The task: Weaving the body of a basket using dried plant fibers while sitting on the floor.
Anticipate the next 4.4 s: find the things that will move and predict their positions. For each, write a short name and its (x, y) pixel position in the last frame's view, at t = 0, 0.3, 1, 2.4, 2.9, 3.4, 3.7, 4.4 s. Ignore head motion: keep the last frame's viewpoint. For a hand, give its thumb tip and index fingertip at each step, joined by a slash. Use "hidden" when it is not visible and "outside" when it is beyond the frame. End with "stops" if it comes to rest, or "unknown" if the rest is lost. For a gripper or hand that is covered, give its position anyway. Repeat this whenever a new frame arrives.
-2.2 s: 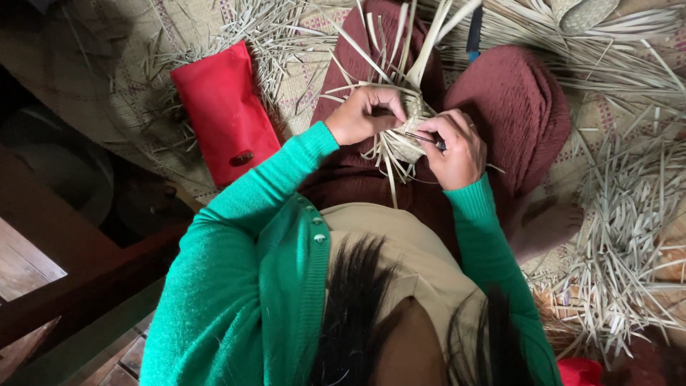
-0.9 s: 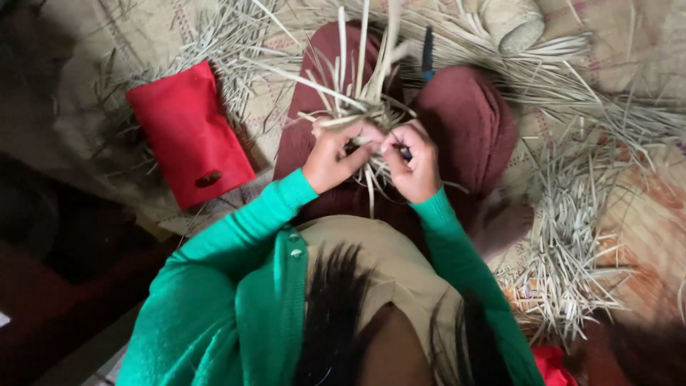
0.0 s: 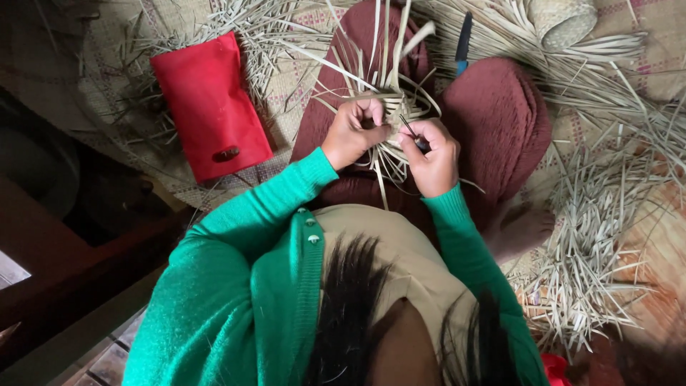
partly woven fiber basket: (393, 116) (395, 114) (408, 98) (433, 66) (438, 57) (432, 53) (437, 74) (424, 78)
small black-handled awl: (417, 138) (412, 136) hidden hidden (423, 140) (450, 131) (470, 125) (444, 112)
left hand: (391, 131)/(382, 123) (394, 130)/(389, 125) (384, 104)/(387, 84) (410, 113)/(395, 103) (431, 116)/(419, 108) (409, 89)/(381, 60) (413, 93)/(388, 67) (414, 106)/(397, 100)
right hand: (400, 135)/(401, 132) (402, 132)/(405, 130) (440, 132)/(431, 104) (432, 141)/(427, 114) (427, 135)/(433, 111) (425, 146)/(424, 129) (443, 109)/(445, 106) (423, 109)/(428, 113)

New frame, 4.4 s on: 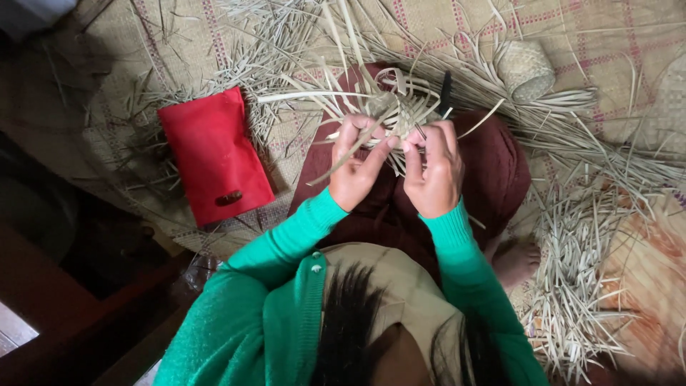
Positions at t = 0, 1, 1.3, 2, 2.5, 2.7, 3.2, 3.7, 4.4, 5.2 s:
partly woven fiber basket: (403, 115) (399, 116) (403, 118) (402, 117) (399, 117) (403, 120) (403, 114) (400, 123) (405, 124) (409, 136)
small black-handled awl: (422, 143) (417, 148) (423, 158) (420, 148) (415, 150) hidden hidden hidden (491, 180) (502, 157)
left hand: (397, 138)/(381, 133) (393, 148)/(378, 134) (388, 140)/(370, 130) (397, 146)/(381, 117) (391, 143)/(372, 111) (385, 137)/(364, 110) (382, 135)/(363, 109) (394, 139)/(365, 88) (392, 139)/(370, 96) (394, 148)/(379, 98)
right hand: (405, 141)/(409, 144) (400, 142)/(405, 143) (414, 142)/(416, 146) (399, 141)/(406, 143) (399, 147)/(403, 147) (395, 148)/(398, 145) (416, 140)/(418, 138) (429, 145)/(418, 125) (422, 147)/(409, 140) (413, 154)/(422, 156)

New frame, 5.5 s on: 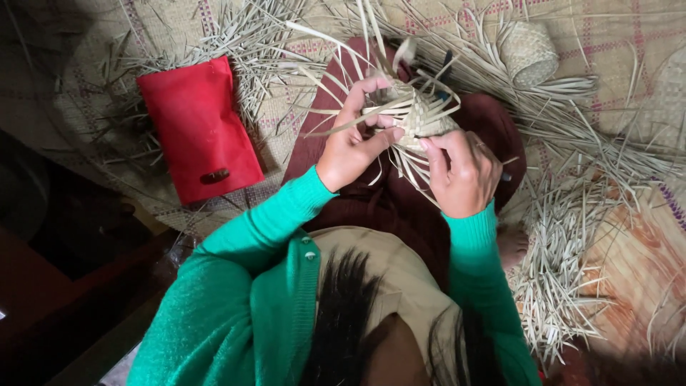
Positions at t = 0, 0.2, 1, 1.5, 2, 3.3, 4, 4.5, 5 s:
partly woven fiber basket: (420, 118) (417, 124) (417, 127) (413, 140) (418, 137) (420, 139) (417, 139) (436, 126) (456, 111)
small black-handled awl: (502, 175) (515, 157) (451, 148) (438, 152) (429, 155) (429, 159) (436, 158) (431, 178) (426, 202)
left hand: (404, 130)/(388, 80) (404, 136)/(392, 83) (395, 154)/(387, 72) (400, 161)/(400, 90) (402, 161)/(405, 98) (408, 151)/(410, 99) (412, 154)/(408, 95) (415, 143)/(401, 89) (425, 143)/(391, 77)
right hand: (423, 144)/(432, 143) (416, 147)/(433, 148) (427, 147)/(441, 142) (419, 162)/(427, 155) (420, 159)/(426, 152) (418, 158)/(425, 157) (420, 154)/(427, 152) (447, 160)/(455, 141) (429, 177)/(429, 155)

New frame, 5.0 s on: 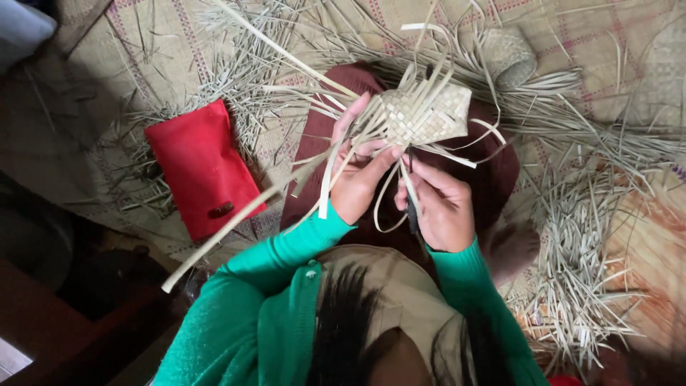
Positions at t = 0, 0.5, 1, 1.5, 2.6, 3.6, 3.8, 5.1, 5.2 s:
partly woven fiber basket: (423, 114) (419, 114) (421, 119) (420, 123) (451, 108) (378, 131) (375, 129) (382, 127) (383, 126)
small black-handled awl: (413, 204) (406, 196) (397, 191) (398, 198) (424, 214) hidden hidden hidden (413, 126)
left hand: (396, 149)/(355, 93) (396, 154)/(362, 104) (386, 153)/(361, 113) (385, 158)/(359, 116) (410, 141)/(382, 94) (371, 156)/(364, 146) (373, 151)/(361, 146) (375, 133)/(364, 93) (374, 135)/(365, 95)
right hand: (412, 180)/(409, 159) (409, 181)/(404, 158) (402, 179)/(401, 163) (404, 182)/(400, 164) (427, 192)/(427, 172) (388, 145)/(393, 138) (387, 142)/(390, 139) (392, 134)/(397, 136) (396, 132)/(401, 134)

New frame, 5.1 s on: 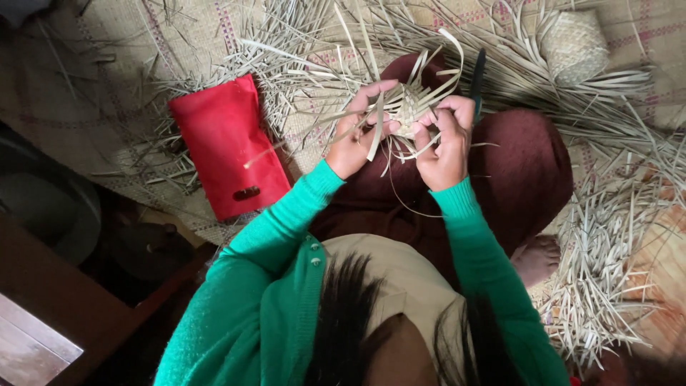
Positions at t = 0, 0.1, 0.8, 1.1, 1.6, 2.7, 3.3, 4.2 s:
partly woven fiber basket: (408, 114) (409, 113) (410, 111) (407, 121) (398, 123) (402, 104) (403, 105) (396, 96)
small black-handled awl: hidden (441, 115) (449, 121) (530, 121) hidden (481, 169) (478, 162) (465, 166)
left hand: (400, 119)/(393, 76) (399, 121)/(394, 78) (383, 123)/(377, 62) (370, 128)/(377, 64) (369, 138)/(392, 69) (384, 120)/(397, 57) (382, 117)/(399, 54) (382, 112)/(397, 45)
right hand: (417, 122)/(423, 125) (422, 120)/(427, 123) (431, 124)/(437, 118) (509, 115)/(531, 100) (420, 147)/(406, 133) (424, 133)/(409, 117) (415, 131)/(406, 121) (412, 126)/(402, 108)

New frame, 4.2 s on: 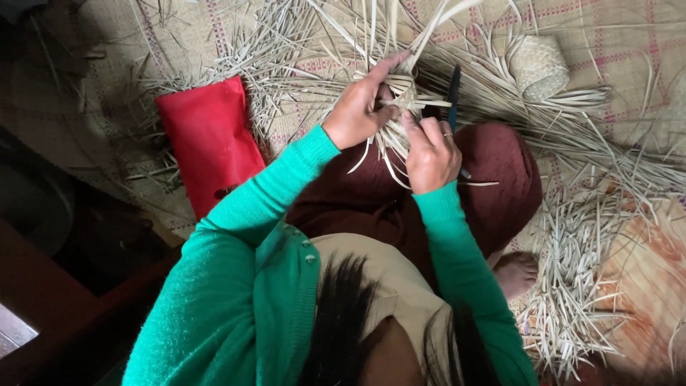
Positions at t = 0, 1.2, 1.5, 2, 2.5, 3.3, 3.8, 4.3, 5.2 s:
partly woven fiber basket: (401, 101) (429, 145) (400, 99) (398, 95) (398, 99) (399, 102) (396, 103) (397, 107) (398, 114)
left hand: (386, 115)/(406, 52) (420, 144)/(439, 108) (340, 89)/(362, 74) (298, 46)/(284, 33) (379, 103)/(386, 97) (386, 105)/(389, 102) (385, 105)/(393, 103) (373, 105)/(393, 98) (378, 104)/(397, 101)
right hand: (415, 130)/(406, 113) (436, 174)/(430, 162) (421, 133)/(410, 113) (414, 133)/(404, 112) (415, 132)/(403, 115) (413, 125)/(401, 121) (407, 125)/(401, 123) (410, 126)/(402, 119) (410, 124)/(408, 125)

